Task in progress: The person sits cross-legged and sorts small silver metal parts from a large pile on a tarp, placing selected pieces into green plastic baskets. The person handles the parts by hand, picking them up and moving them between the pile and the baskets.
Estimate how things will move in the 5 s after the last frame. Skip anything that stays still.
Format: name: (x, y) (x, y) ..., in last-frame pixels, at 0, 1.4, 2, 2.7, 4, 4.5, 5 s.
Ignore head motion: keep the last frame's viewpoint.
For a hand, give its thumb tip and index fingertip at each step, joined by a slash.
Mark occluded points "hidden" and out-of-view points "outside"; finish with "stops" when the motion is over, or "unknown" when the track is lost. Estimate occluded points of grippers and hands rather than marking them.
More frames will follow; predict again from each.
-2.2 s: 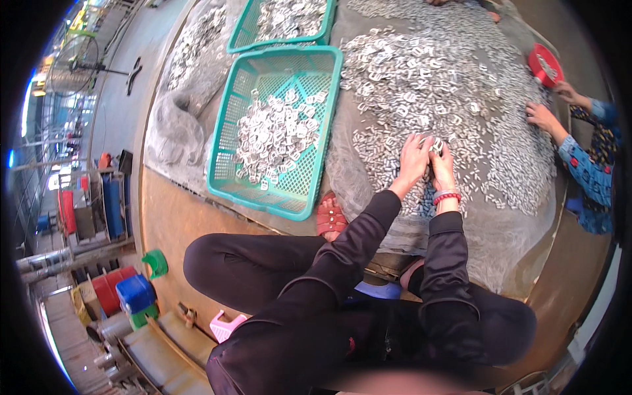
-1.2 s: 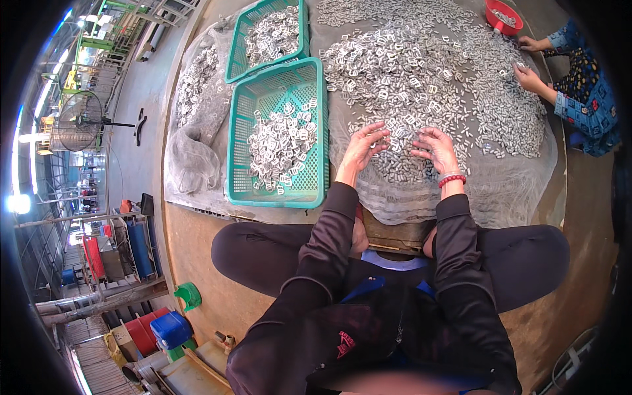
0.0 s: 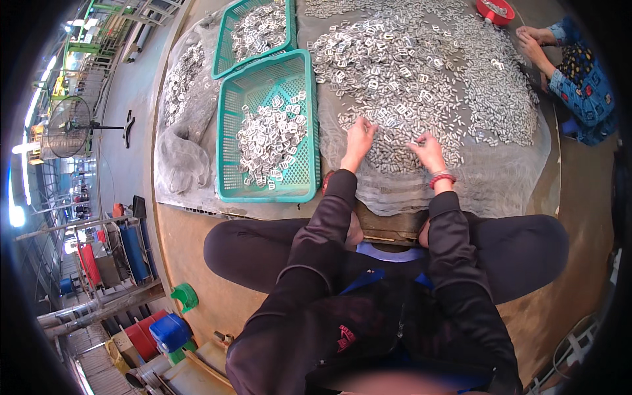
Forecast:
left hand: (376, 128)/(368, 126) (391, 126)/(385, 124) (374, 107)/(374, 112) (395, 150)/(388, 144) (376, 113)/(364, 112) (381, 127)/(382, 120) (383, 134)/(381, 127)
right hand: (409, 145)/(418, 144) (428, 114)/(424, 114) (404, 115)/(407, 113) (432, 99)/(428, 101) (396, 112)/(406, 112) (418, 103)/(418, 99) (401, 114)/(405, 115)

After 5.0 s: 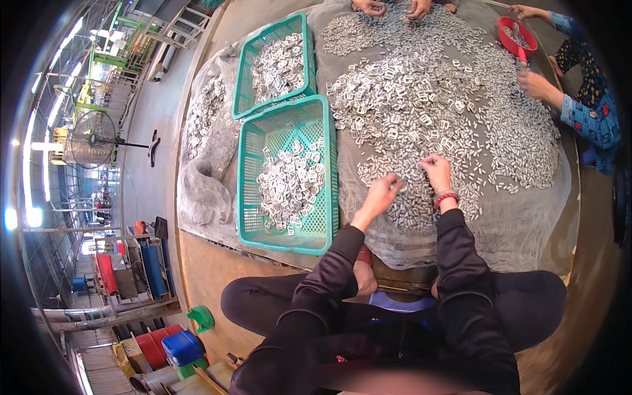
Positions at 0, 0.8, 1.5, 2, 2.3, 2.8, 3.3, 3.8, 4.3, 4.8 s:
handful of silver metal buckles: (390, 173) (391, 151) (394, 191) (302, 177) hidden hidden hidden hidden hidden hidden
handful of silver metal buckles: (441, 172) (437, 173) (407, 175) hidden hidden hidden hidden hidden hidden hidden
left hand: (402, 186)/(399, 179) (398, 153)/(393, 153) (366, 169)/(394, 168) (284, 176)/(293, 165) (275, 167)/(254, 170) (397, 140)/(373, 125) (404, 157)/(400, 151) (402, 181)/(403, 173) (407, 175)/(406, 167) (397, 174)/(396, 166)
right hand: (421, 163)/(425, 163) (430, 156)/(427, 150) (408, 168)/(408, 171) (412, 146)/(411, 131) (457, 142)/(474, 115) (432, 139)/(445, 133) (412, 160)/(415, 156) (430, 173)/(425, 168) (426, 166)/(417, 163) (432, 157)/(432, 152)

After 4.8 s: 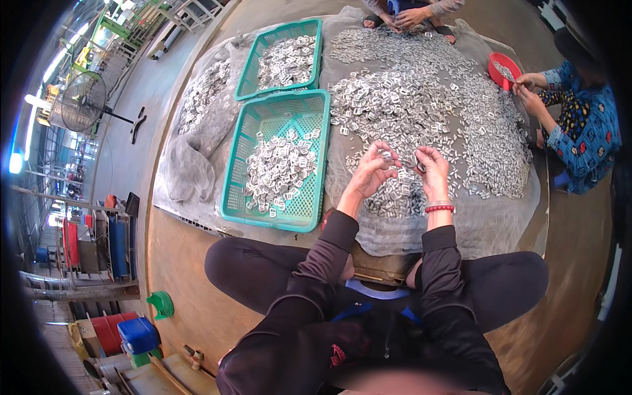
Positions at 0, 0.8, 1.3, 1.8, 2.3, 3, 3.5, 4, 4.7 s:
handful of silver metal buckles: (385, 156) (377, 151) hidden hidden hidden hidden (344, 160) (376, 163) hidden
handful of silver metal buckles: (421, 165) hidden hidden hidden hidden hidden (408, 171) (411, 161) (405, 169)
left hand: (388, 158)/(387, 151) (392, 149)/(392, 146) (390, 148)/(388, 144) (384, 156)/(382, 150) (378, 159)/(375, 153) (383, 156)/(382, 150) (342, 145)/(353, 144) (386, 156)/(386, 157) (388, 165)/(387, 156)
right hand: (417, 152)/(418, 148) (411, 152)/(409, 151) (404, 149)/(401, 146) (394, 163)/(391, 160) (396, 157)/(395, 159) (401, 161)/(397, 154) (404, 158)/(402, 154) (404, 154)/(402, 149) (401, 158)/(395, 153)

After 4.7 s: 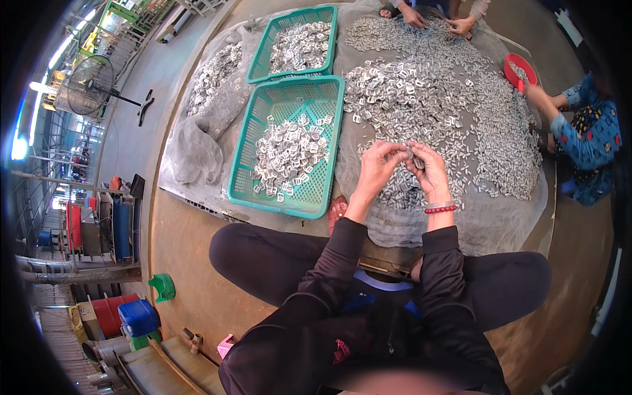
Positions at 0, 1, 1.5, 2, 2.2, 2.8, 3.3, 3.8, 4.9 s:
handful of silver metal buckles: hidden hidden hidden (386, 161) (403, 156) (406, 174) (400, 166) (392, 157) (400, 164)
handful of silver metal buckles: (418, 161) (440, 162) (439, 164) (440, 167) (454, 172) (446, 173) (439, 174) (424, 174) (431, 178)
left hand: (402, 155)/(401, 146) (386, 179)/(372, 175) (363, 188)/(360, 186) (388, 151)/(387, 153) (408, 153)/(407, 151) (407, 181)/(399, 173) (406, 152)/(405, 159) (404, 156)/(404, 151) (409, 161)/(408, 157)
right hand: (415, 150)/(409, 144) (455, 150)/(437, 140) (444, 161)/(436, 142) (443, 156)/(440, 150) (464, 162)/(454, 159) (421, 174)/(421, 175) (441, 163)/(438, 160) (419, 162)/(417, 165) (424, 170)/(419, 164)

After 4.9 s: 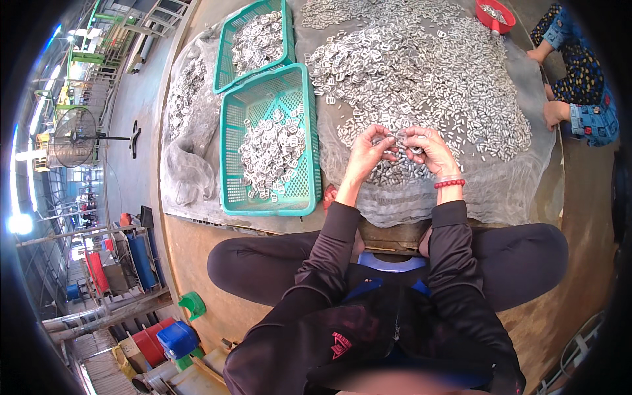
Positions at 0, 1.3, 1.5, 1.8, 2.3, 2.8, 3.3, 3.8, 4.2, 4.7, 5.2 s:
handful of silver metal buckles: (379, 141) (347, 124) (342, 121) (344, 122) (347, 124) (347, 125) (347, 117) (347, 110) (366, 126) (390, 147) (283, 130)
handful of silver metal buckles: (416, 149) (430, 130) (434, 124) (431, 124) (426, 125) (432, 123) (438, 121) (436, 120) (435, 120) (415, 127) hidden
left hand: (388, 136)/(387, 131) (360, 110)/(353, 118) (344, 107)/(342, 108) (378, 129)/(369, 126) (354, 118)/(356, 107) (346, 111)/(352, 112) (362, 115)/(353, 115) (356, 102)/(356, 96) (374, 116)/(371, 115) (363, 127)/(389, 125) (266, 131)/(269, 124)
right hand: (407, 142)/(400, 136) (431, 112)/(426, 119) (437, 107)/(427, 108) (405, 115)/(407, 113) (420, 109)/(416, 108) (380, 126)/(381, 124) (446, 101)/(437, 112) (398, 132)/(402, 129) (435, 107)/(430, 108) (420, 113)/(409, 110) (417, 91)/(409, 78)

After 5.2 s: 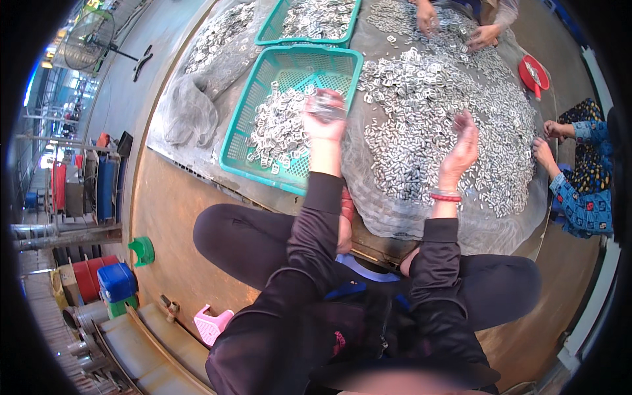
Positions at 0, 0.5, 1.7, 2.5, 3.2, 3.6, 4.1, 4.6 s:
handful of silver metal buckles: hidden hidden hidden (445, 144) (445, 159) (442, 161) (434, 164) (450, 155)
left hand: (308, 99)/(315, 94) (372, 95)/(359, 82) (438, 132)/(436, 125) (429, 134)/(429, 129) (396, 127)/(395, 131) (406, 147)/(399, 142) (413, 154)/(413, 148) (400, 137)/(398, 140)
right hand: (467, 129)/(464, 115) (456, 138)/(469, 132) (456, 137)/(448, 133) (460, 139)/(454, 132) (454, 152)/(448, 145) (451, 155)/(444, 147) (439, 155)/(440, 147) (458, 155)/(458, 141)

